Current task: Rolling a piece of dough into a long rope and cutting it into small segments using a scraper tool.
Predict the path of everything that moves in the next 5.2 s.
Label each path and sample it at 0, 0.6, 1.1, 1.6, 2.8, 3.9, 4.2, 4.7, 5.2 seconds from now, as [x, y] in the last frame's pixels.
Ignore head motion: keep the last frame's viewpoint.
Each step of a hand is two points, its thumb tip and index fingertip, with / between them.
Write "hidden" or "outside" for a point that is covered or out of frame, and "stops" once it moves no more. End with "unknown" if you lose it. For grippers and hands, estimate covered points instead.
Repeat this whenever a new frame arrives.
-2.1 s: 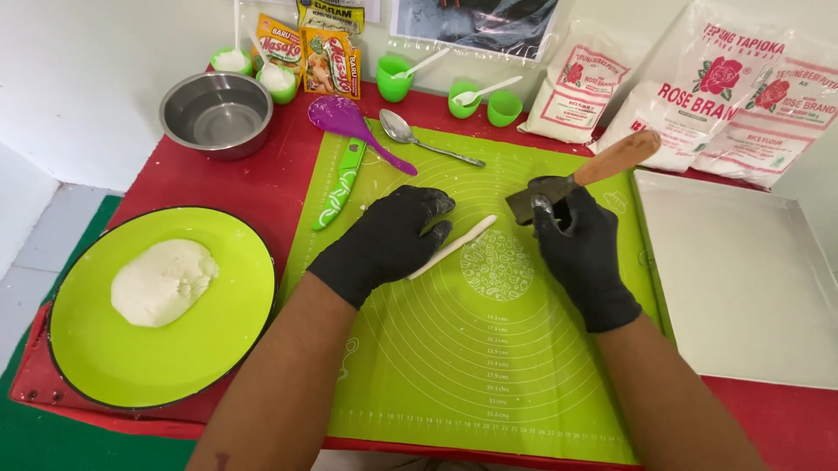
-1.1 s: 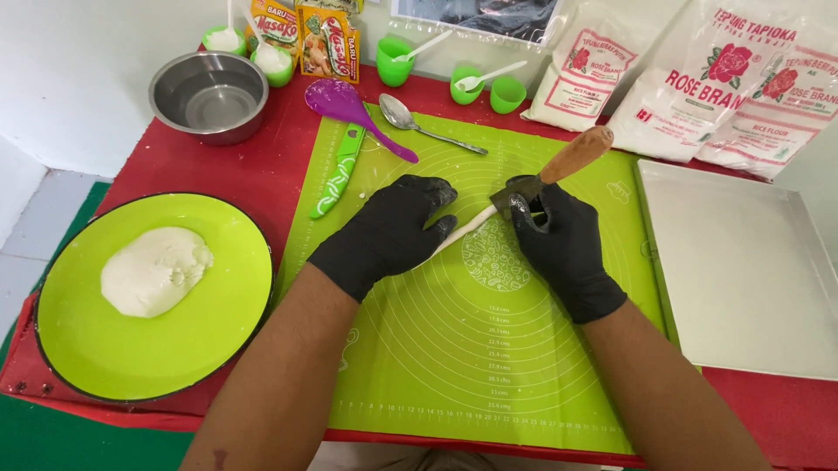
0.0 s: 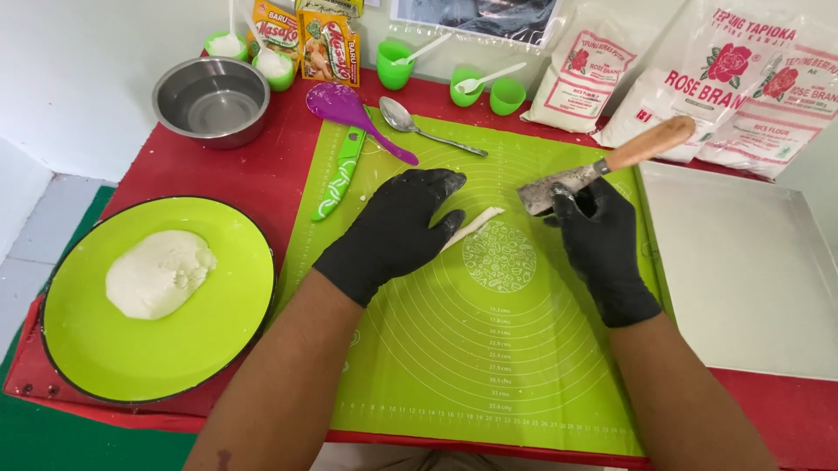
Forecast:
wooden-handled metal scraper: [604, 166] [566, 193] [464, 232] [451, 242] [433, 238] [542, 169] [563, 166] [554, 222] [540, 207]
small white dough scrap: hidden hidden hidden hidden hidden [498, 210] [502, 240] stops
left hand: [465, 217]/[460, 184] [435, 203]/[443, 192] [429, 166]/[437, 165] [429, 175]/[434, 172] [429, 177]/[433, 176] [429, 179]/[433, 179] [429, 180]/[430, 179] [424, 185]/[429, 188] [430, 188]/[433, 182]
right hand: [551, 189]/[555, 187] [513, 226]/[516, 206] [431, 255]/[440, 254] [419, 262]/[434, 273] [427, 271]/[441, 276] [515, 191]/[518, 181] [535, 200]/[537, 183] [576, 251]/[563, 238] [500, 256]/[500, 227]

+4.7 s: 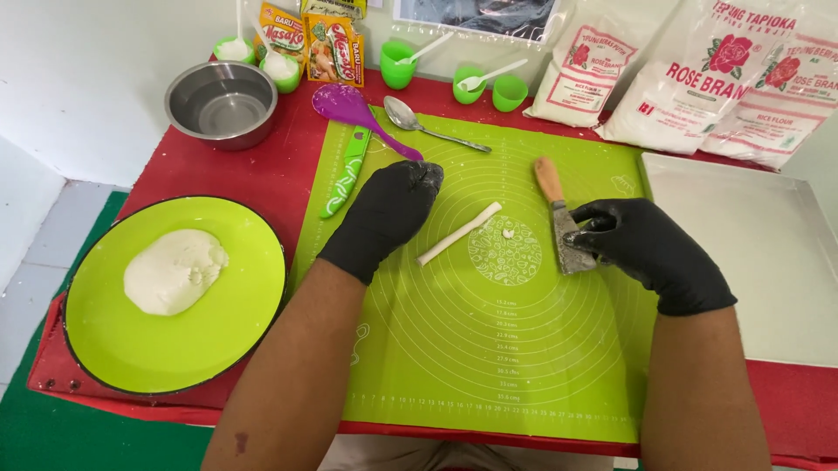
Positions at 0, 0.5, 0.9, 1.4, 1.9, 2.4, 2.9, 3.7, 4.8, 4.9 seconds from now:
wooden-handled metal scraper: [559, 213] [545, 198] [545, 198] [545, 198] [545, 198] [545, 198] [545, 198] [545, 198] [578, 182] [606, 164]
small white dough scrap: [508, 233] [508, 233] hidden hidden hidden hidden [173, 259] hidden hidden hidden
left hand: [430, 180]/[435, 184] [436, 183]/[439, 178] [440, 181]/[441, 182] [442, 181]/[441, 177] [442, 179]/[440, 184] [454, 180]/[447, 172] [448, 181]/[446, 173] [456, 190]/[449, 175] [446, 194]/[443, 176] [446, 194]/[443, 175]
right hand: [582, 243]/[569, 230] [506, 249]/[506, 220] [513, 243]/[505, 233] [523, 233]/[501, 213] [488, 240]/[477, 229] [205, 255]/[188, 240] [206, 261]/[189, 267] [210, 269]/[199, 282] [574, 191]/[574, 172] [591, 175]/[595, 154]

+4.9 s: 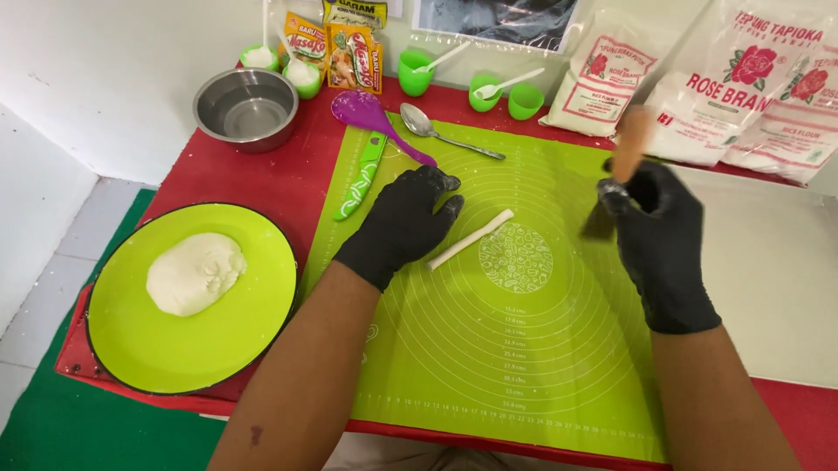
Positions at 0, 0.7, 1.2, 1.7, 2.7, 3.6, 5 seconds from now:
wooden-handled metal scraper: [621, 174] [617, 179] [542, 189] [532, 189] [522, 188] [542, 194] [501, 206]
right hand: [605, 185]/[609, 164] [571, 192]/[579, 194] [513, 210]/[527, 212] [504, 211]/[517, 210] [503, 212]/[508, 212] [502, 215]/[515, 216] [482, 232]/[495, 234]

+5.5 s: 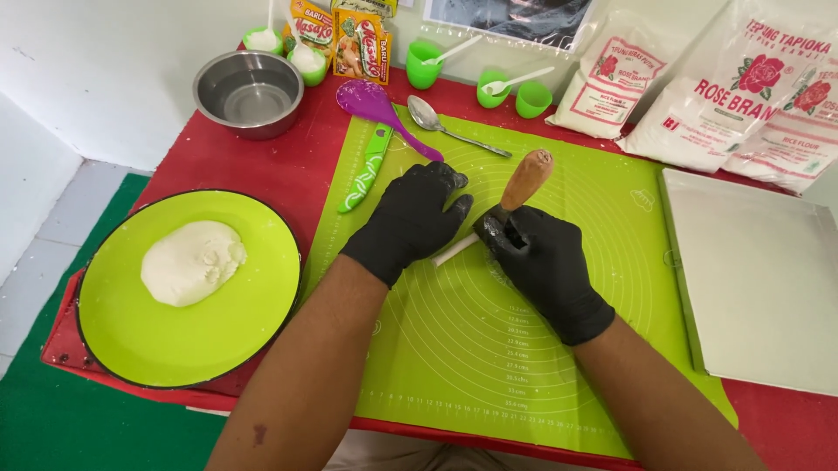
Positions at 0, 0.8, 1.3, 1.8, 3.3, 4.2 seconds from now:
wooden-handled metal scraper: [515, 198] [670, 183] [513, 206] [499, 215] [585, 197] [654, 135]
right hand: [489, 226]/[499, 223] [591, 189]/[587, 183] [484, 229]/[491, 234] [468, 235]/[474, 234] [526, 206]/[539, 201] [620, 156]/[619, 152]

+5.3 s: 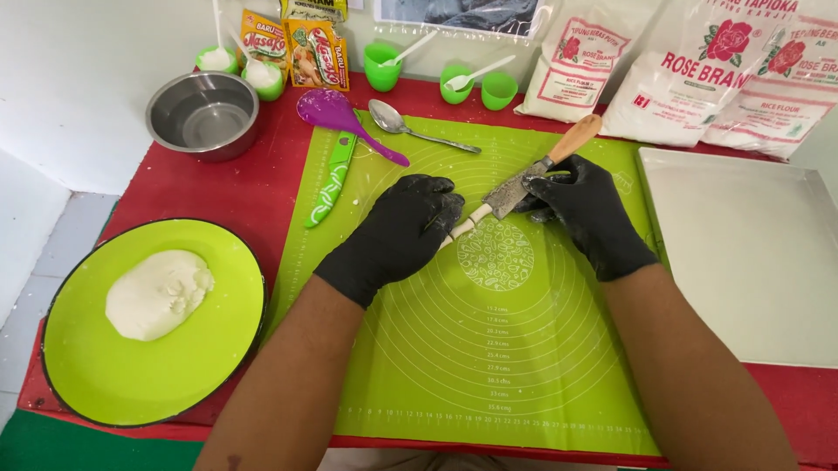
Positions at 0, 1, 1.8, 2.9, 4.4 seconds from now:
left hand: [458, 222]/[460, 202] [461, 215]/[464, 200] [460, 214]/[463, 203] [486, 202]/[477, 177] [479, 200]/[481, 193]
right hand: [528, 182]/[539, 170] [530, 179]/[543, 170] [531, 181]/[542, 172] [529, 178]/[537, 166] [523, 187]/[533, 188]

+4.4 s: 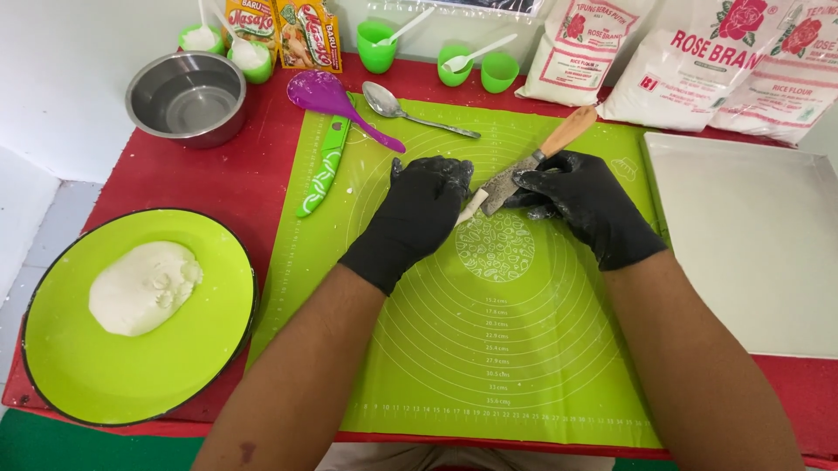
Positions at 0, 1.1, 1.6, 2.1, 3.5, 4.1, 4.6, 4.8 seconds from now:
wooden-handled metal scraper: [538, 157] [537, 157] [541, 155] [540, 158] [562, 213] [719, 193] [698, 183] [693, 181]
thin white dough rope: [474, 204] [477, 202] [479, 199] [490, 185] [512, 182] [716, 171] [695, 162] [693, 158]
left hand: [476, 186]/[477, 179] [474, 178]/[483, 191] [474, 188]/[481, 191] [485, 172]/[480, 150] [511, 204]/[526, 186] [503, 192]/[511, 154] [499, 194]/[518, 167] [499, 195]/[517, 174]
right hand: [521, 173]/[531, 174] [522, 170]/[528, 172] [520, 172]/[529, 173] [539, 195]/[532, 166] [558, 237]/[554, 190] [728, 211]/[720, 187] [706, 198]/[702, 180] [702, 196]/[697, 179]

